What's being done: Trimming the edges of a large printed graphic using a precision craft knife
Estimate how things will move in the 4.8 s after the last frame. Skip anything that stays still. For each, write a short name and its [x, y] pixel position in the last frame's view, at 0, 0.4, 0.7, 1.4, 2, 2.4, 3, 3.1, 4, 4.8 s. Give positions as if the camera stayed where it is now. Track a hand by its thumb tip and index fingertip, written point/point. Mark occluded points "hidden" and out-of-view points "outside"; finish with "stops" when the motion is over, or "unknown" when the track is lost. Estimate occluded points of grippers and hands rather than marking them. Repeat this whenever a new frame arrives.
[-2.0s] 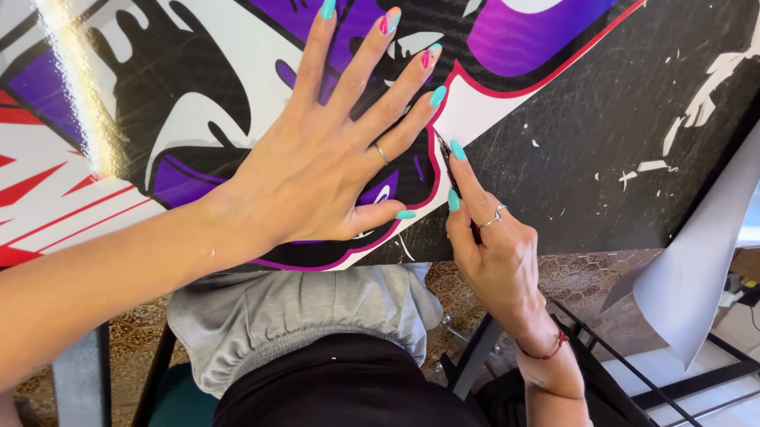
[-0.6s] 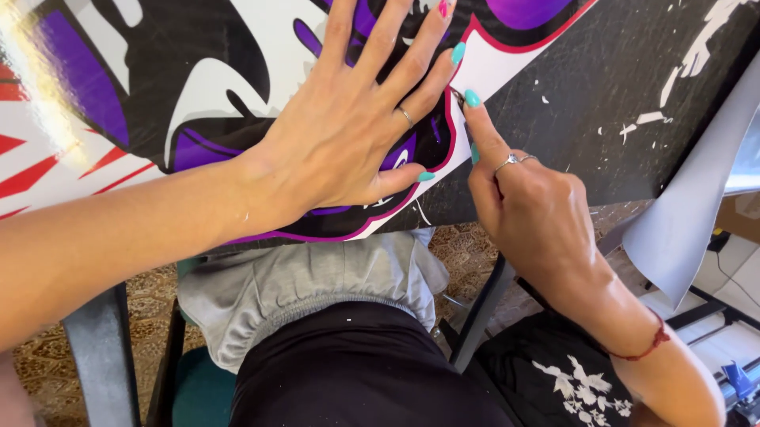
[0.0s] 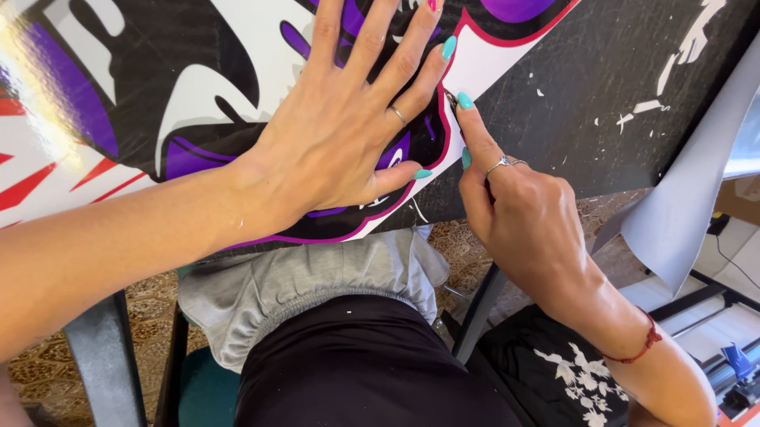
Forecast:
red craft knife: [458, 121] [457, 126] [456, 130] [464, 153] [460, 154] [457, 152] [463, 155] [464, 155] [462, 150] [459, 147]
large printed Nike sneaker graphic: [220, 89] [217, 94] [215, 95] [214, 98] [213, 94] [213, 91] [213, 96] stops
right hand: [479, 168]/[470, 106] [479, 173]/[468, 109] [479, 179]/[467, 115] [484, 184]/[488, 176] [471, 184]/[470, 132] [469, 181]/[464, 131] [477, 184]/[465, 125] [479, 184]/[463, 123] [495, 185]/[464, 127] [491, 194]/[471, 143]

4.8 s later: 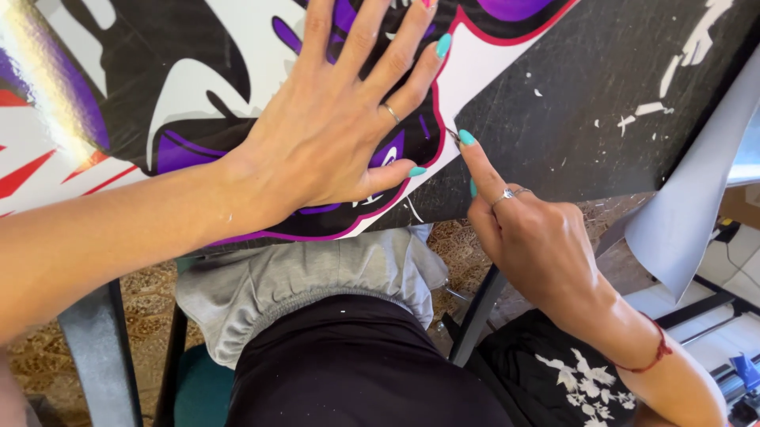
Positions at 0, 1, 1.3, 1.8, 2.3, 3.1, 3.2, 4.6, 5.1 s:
red craft knife: [461, 147] [474, 111] [479, 117] [503, 117] [556, 89] [524, 47] [526, 46] [525, 27] [526, 34]
large printed Nike sneaker graphic: [211, 93] [213, 13] [216, 10] [211, 9] [226, 22] outside outside outside outside
left hand: [414, 165]/[437, 47] [426, 161]/[448, 24] [426, 161]/[448, 23] [423, 154]/[450, 22] [491, 137]/[509, 10] [466, 71]/outside [466, 71]/outside [456, 76]/outside [452, 81]/outside
right hand: [492, 196]/[473, 143] [489, 144]/[483, 98] [485, 150]/[486, 96] [493, 149]/[521, 91] [535, 125]/[571, 65] [520, 83]/[539, 11] [523, 80]/[541, 9] [536, 60]/outside [536, 72]/outside

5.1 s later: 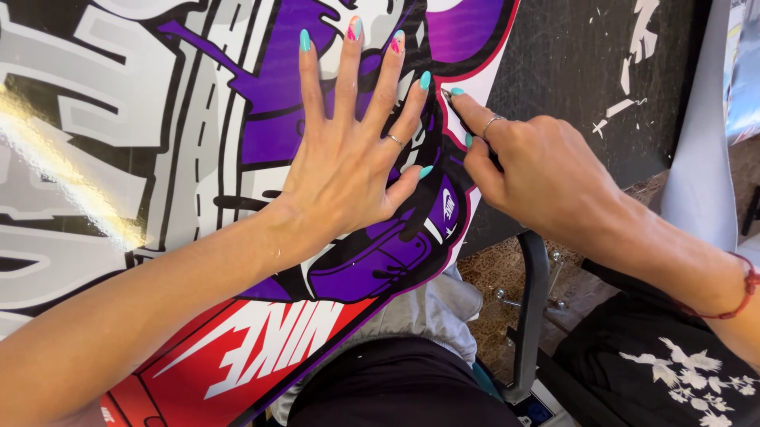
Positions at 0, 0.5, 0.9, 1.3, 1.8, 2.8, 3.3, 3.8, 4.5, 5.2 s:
red craft knife: [464, 122] [482, 120] [471, 126] [469, 129] [474, 131] [476, 133] [471, 133] [473, 139] [478, 151] [465, 158]
large printed Nike sneaker graphic: [232, 172] [241, 174] [240, 174] [239, 175] [240, 175] [245, 170] [247, 168] [246, 169] [240, 170] [245, 164]
left hand: [420, 169]/[425, 81] [421, 171]/[424, 84] [423, 170]/[426, 82] [421, 170]/[425, 82] [421, 170]/[426, 83] [418, 168]/[424, 85] [419, 168]/[425, 84] [419, 168]/[427, 86] [420, 168]/[422, 80] [414, 153]/[430, 89]
right hand: [481, 149]/[455, 94] [490, 132]/[446, 123] [483, 142]/[451, 91] [484, 146]/[455, 104] [491, 150]/[455, 104] [492, 151]/[464, 103] [494, 154]/[464, 105] [492, 161]/[467, 111] [491, 166]/[472, 117] [467, 180]/[464, 128]

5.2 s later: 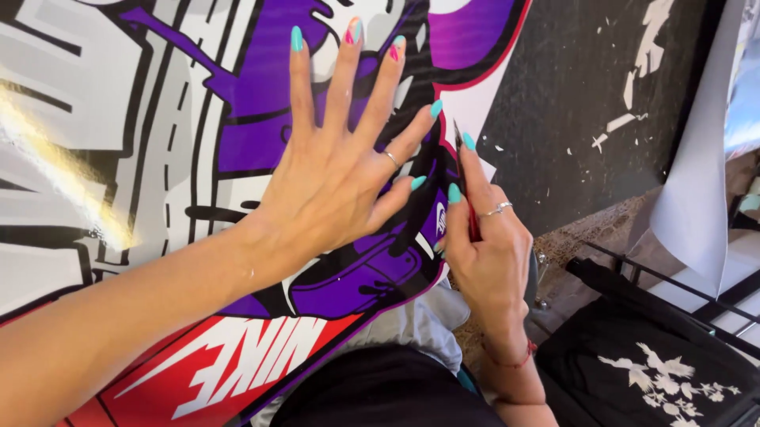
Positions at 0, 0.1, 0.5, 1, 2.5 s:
large printed Nike sneaker graphic: [223, 180] [223, 183] [226, 184] [226, 186] [203, 200]

